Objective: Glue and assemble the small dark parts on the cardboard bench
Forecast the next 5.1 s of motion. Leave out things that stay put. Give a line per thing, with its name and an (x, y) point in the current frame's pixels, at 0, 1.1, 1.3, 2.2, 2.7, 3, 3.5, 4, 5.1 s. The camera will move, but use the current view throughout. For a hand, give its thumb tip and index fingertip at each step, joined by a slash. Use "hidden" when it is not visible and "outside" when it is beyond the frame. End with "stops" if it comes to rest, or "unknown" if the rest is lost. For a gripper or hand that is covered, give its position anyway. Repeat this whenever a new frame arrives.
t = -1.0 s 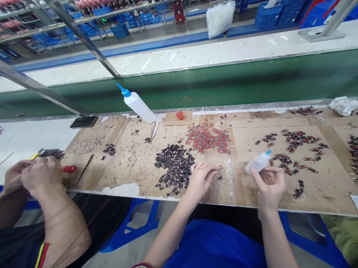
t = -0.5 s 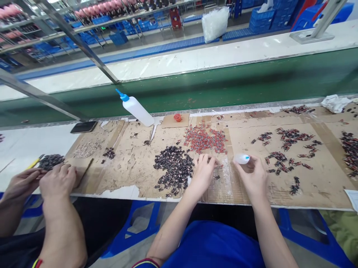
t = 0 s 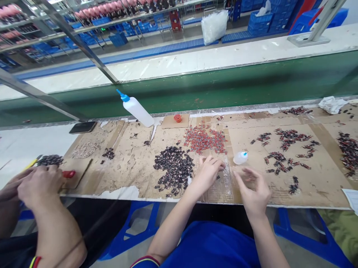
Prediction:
small clear glue bottle with blue nozzle: (241, 158) (241, 158) (241, 158) (241, 158) (241, 158) (241, 158) (244, 161) (242, 169) (236, 170)
small dark plastic part: (218, 177) (223, 174) (222, 175) (225, 177) (252, 172) hidden hidden hidden hidden
small red part: hidden (220, 174) (219, 175) (222, 177) (249, 172) hidden hidden hidden hidden
left hand: (221, 167)/(226, 169) (216, 175)/(221, 174) (217, 175)/(223, 175) (222, 180)/(225, 179) (216, 177)/(221, 172) (191, 169)/(195, 173) (216, 174)/(218, 173) stops
right hand: (235, 172)/(242, 167) (224, 175)/(221, 175) (223, 176)/(220, 177) (226, 181)/(225, 177) (255, 175)/(254, 173) (252, 167)/(258, 160) (237, 167)/(245, 164) (239, 169)/(242, 172) (232, 169)/(236, 173)

